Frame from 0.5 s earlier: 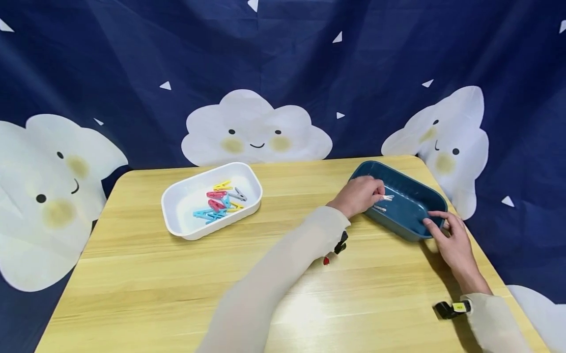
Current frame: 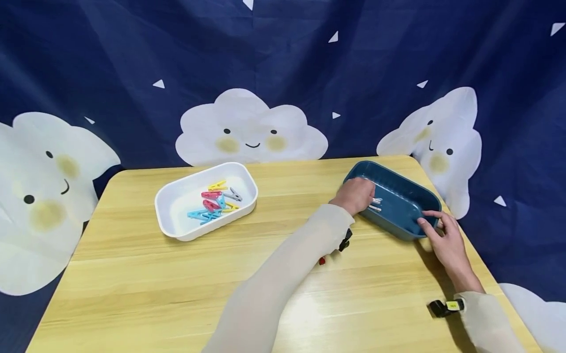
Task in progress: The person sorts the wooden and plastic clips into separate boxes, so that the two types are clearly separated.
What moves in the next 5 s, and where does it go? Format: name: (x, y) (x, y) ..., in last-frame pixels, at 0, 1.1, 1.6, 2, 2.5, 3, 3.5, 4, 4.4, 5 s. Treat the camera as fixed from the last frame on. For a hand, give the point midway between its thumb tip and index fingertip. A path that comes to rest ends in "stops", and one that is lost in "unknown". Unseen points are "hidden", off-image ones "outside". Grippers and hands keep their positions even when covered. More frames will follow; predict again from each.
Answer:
wooden clip with green decoration: hidden hidden hidden (320, 223) (323, 220) (354, 202) (375, 198) (376, 201) (374, 204) (369, 204)
left hand: (370, 198) (347, 203) (325, 219) (319, 226) (319, 221) (350, 205) (373, 200) (373, 199) (371, 197) (365, 193)

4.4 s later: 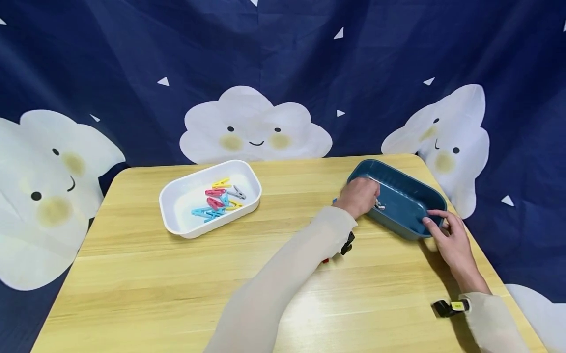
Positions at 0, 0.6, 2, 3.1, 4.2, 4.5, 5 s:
wooden clip with white heart: (333, 233) (333, 233) (334, 233) (371, 214) (379, 199) (379, 200) (377, 195)
left hand: (376, 196) (370, 192) (336, 232) (372, 213) (375, 195) (375, 193) (375, 187)

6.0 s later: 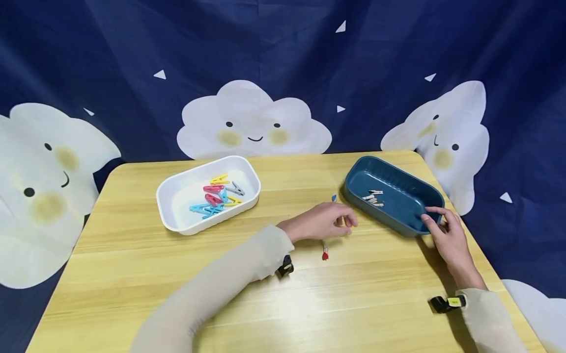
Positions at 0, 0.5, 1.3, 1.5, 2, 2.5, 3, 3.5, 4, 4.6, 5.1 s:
wooden clip with red heart: (325, 253) (325, 255) (330, 254) (334, 247) (353, 214) (363, 187) (364, 187) hidden hidden hidden hidden
left hand: (353, 230) (332, 251) (325, 251) (329, 244) (347, 212) (357, 187) (359, 185) (359, 187) (349, 182) (326, 196) (335, 205)

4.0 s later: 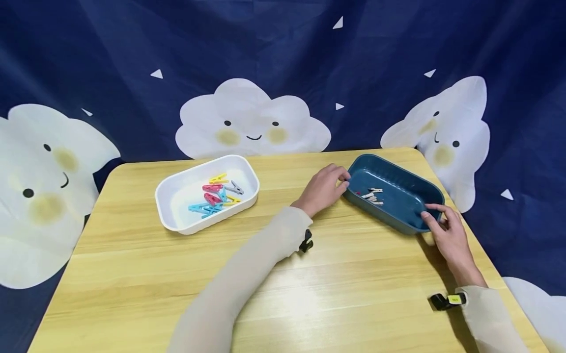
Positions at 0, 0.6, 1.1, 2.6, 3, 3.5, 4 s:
wooden clip with blue heart: (333, 198) (333, 198) (333, 197) (389, 194) (395, 204) hidden hidden
left hand: (348, 181) (326, 195) (334, 203) (386, 193) (392, 200) (389, 199) (382, 199)

